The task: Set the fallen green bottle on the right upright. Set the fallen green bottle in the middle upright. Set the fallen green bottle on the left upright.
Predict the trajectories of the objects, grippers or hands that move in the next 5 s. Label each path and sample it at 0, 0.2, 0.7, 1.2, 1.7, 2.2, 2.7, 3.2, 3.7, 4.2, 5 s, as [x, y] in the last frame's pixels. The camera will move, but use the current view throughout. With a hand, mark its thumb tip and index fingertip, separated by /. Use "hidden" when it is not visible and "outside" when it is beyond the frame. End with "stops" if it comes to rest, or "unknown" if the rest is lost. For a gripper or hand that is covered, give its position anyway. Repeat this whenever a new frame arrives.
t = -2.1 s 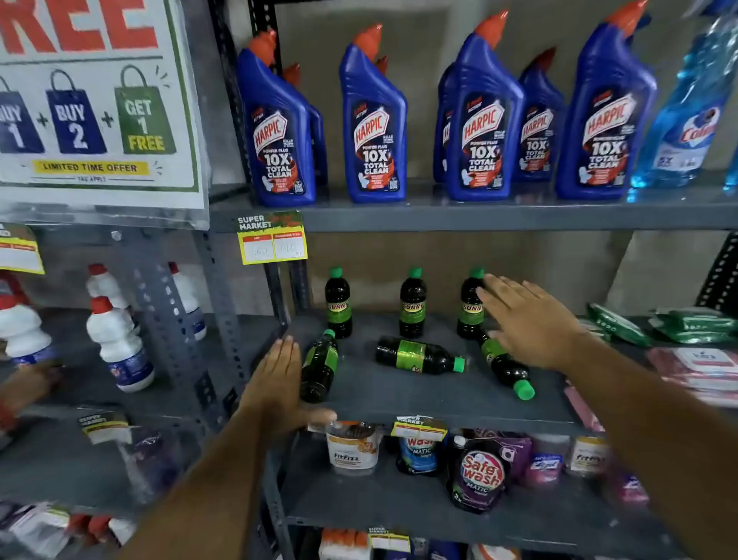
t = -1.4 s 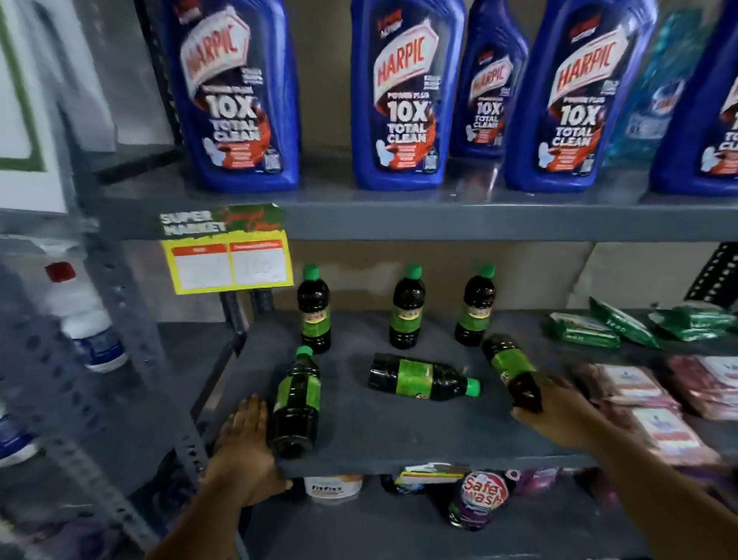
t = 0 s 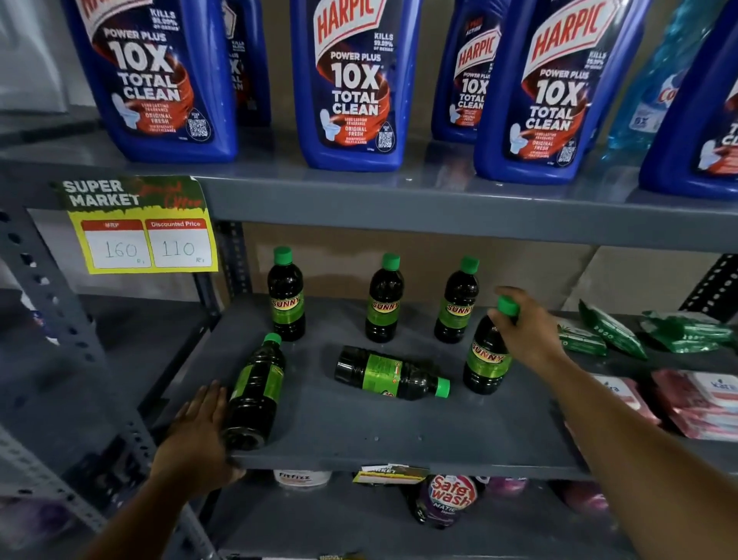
dark Sunny bottle with green cap and label: [390, 376] [390, 376] [390, 376] [389, 376] [393, 350] [391, 350] stops
left hand: [251, 462]/[221, 380] [250, 464]/[220, 381] [250, 465]/[221, 375] [252, 471]/[221, 378] [252, 466]/[221, 375] [251, 466]/[222, 374] [251, 466]/[222, 375] [252, 466]/[221, 377] [255, 468]/[223, 377] [247, 471]/[225, 375] [243, 450]/[222, 376]
right hand: [490, 310]/[498, 290] [491, 311]/[494, 288] [484, 314]/[505, 286] [427, 399]/[425, 362] [375, 310]/[382, 290] [373, 322]/[390, 291] [368, 321]/[387, 286] [461, 359]/[519, 335] [457, 375]/[487, 341] [449, 375]/[507, 349] [234, 385]/[257, 380]

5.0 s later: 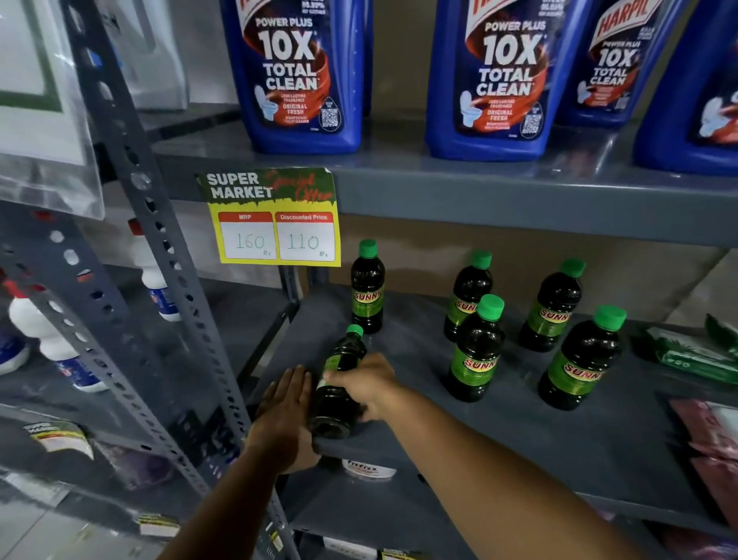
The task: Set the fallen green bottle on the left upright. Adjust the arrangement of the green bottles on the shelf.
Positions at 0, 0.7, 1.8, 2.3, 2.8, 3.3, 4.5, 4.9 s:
dark Sunny bottle with green cap and label: [581, 360] [581, 360] [581, 360] [581, 360] [581, 360] [581, 360] [599, 408] [604, 410]
dark Sunny bottle with green cap and label: [339, 382] [351, 343] stops
left hand: [324, 437]/[306, 363] [326, 440]/[306, 363] [324, 443]/[306, 364] [324, 443]/[306, 364] [326, 444]/[304, 365] [317, 425]/[303, 365] [327, 451]/[305, 367] [328, 452]/[305, 369]
right hand: [320, 374]/[340, 371] [344, 378]/[364, 325] [335, 380]/[379, 348] [340, 380]/[373, 350] [377, 391]/[411, 353] [451, 384]/[484, 350] [555, 432]/[606, 406] [558, 435]/[607, 411]

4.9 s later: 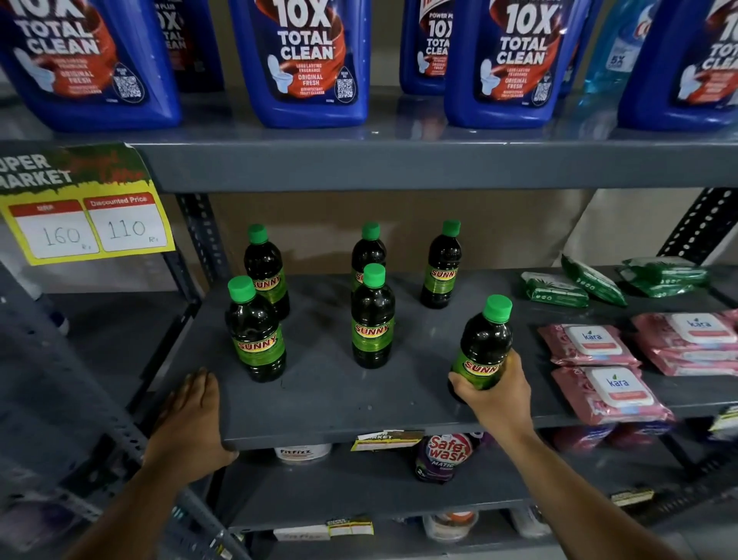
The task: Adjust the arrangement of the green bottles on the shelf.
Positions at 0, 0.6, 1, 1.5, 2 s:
dark Sunny bottle with green cap and label: [372, 318] [372, 318] [372, 316] [377, 345] [366, 353]
right hand: [450, 377]/[486, 348] [423, 388]/[486, 372] [341, 347]/[397, 286] [349, 374]/[382, 330] [271, 447]/[306, 379]

